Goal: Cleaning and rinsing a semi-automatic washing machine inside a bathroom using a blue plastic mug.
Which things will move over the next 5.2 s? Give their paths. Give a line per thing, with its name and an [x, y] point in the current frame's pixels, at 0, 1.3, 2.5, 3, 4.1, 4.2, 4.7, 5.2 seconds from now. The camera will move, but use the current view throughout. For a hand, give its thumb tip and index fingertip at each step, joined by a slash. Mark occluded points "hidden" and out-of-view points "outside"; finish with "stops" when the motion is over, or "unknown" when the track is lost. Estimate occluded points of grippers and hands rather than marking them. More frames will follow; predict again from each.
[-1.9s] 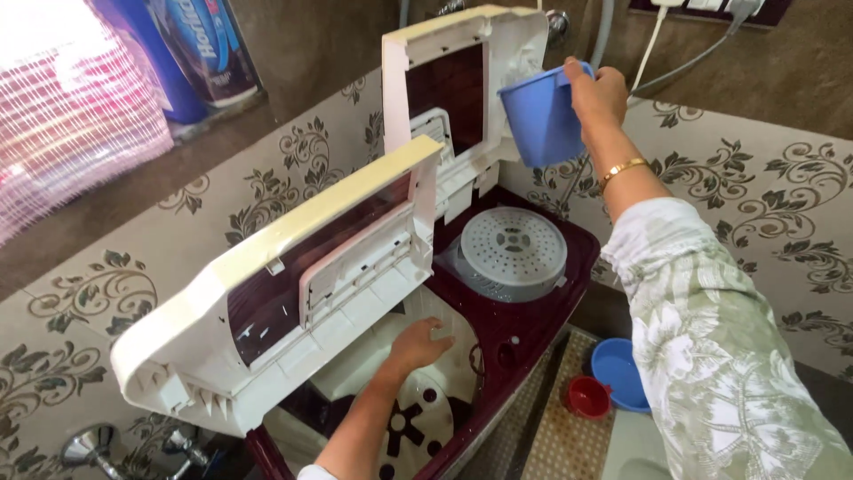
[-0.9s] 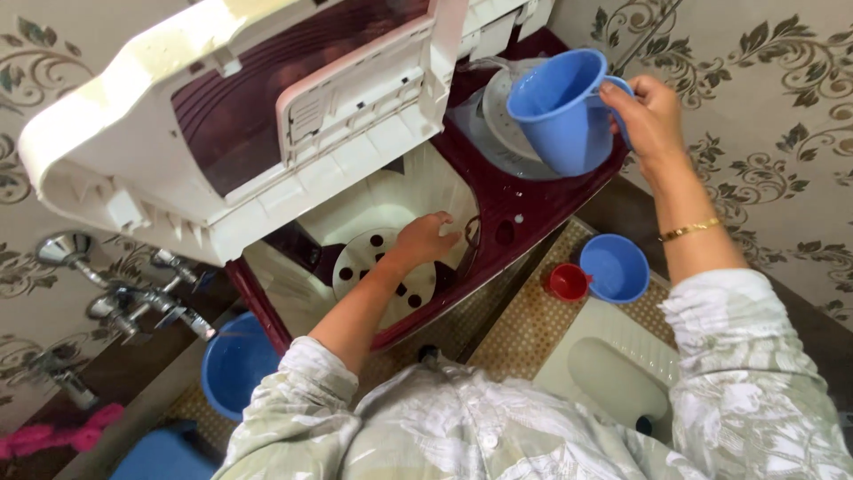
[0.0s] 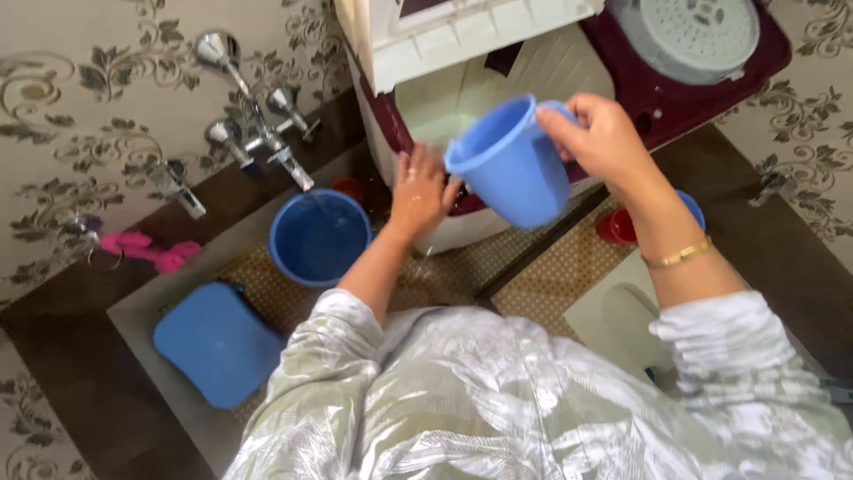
blue plastic mug: [512, 161] [509, 333] [328, 231] [306, 235] [479, 76] [475, 59] [503, 107] [482, 114]
left hand: [456, 192]/[445, 166] [372, 332]/[386, 328] [231, 338]/[262, 338] [211, 312]/[245, 311] [379, 179]/[386, 174] [433, 147]/[409, 120] [505, 144]/[493, 127] [487, 143]/[471, 128]
right hand: [542, 121]/[555, 133] [512, 311]/[520, 326] [325, 252]/[329, 243] [304, 239]/[323, 241] [499, 50]/[530, 49] [507, 53]/[525, 51] [545, 94]/[540, 88] [518, 5]/outside

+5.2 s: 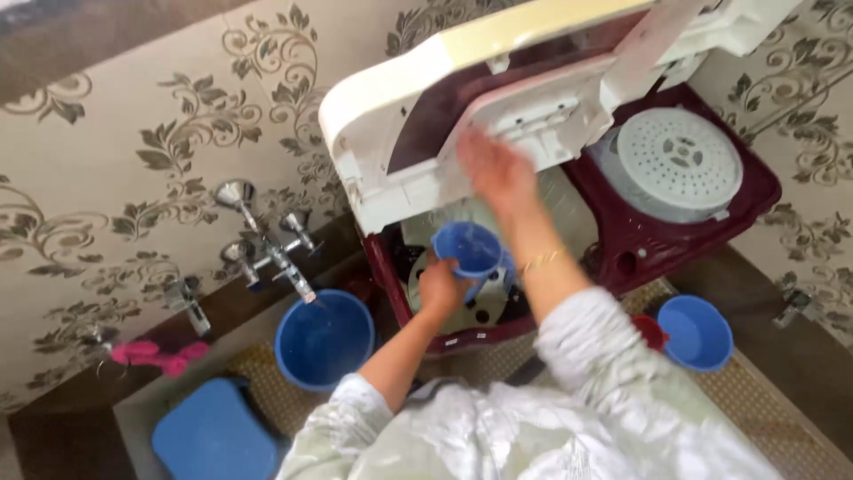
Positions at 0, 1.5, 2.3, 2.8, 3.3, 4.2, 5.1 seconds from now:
blue plastic mug: [469, 253] [534, 244] [757, 333] [709, 316] [666, 342] [447, 390] [761, 324]
left hand: [474, 280]/[459, 265] [531, 281]/[516, 266] [638, 314]/[635, 280] [611, 307]/[632, 273] [573, 325]/[599, 292] [418, 357]/[415, 342] [644, 307]/[674, 279]
right hand: [499, 162]/[482, 154] [644, 230]/[631, 221] [792, 321]/[809, 349] [738, 310]/[762, 330] [689, 333]/[709, 342] [464, 383]/[488, 386] [784, 323]/[803, 337]

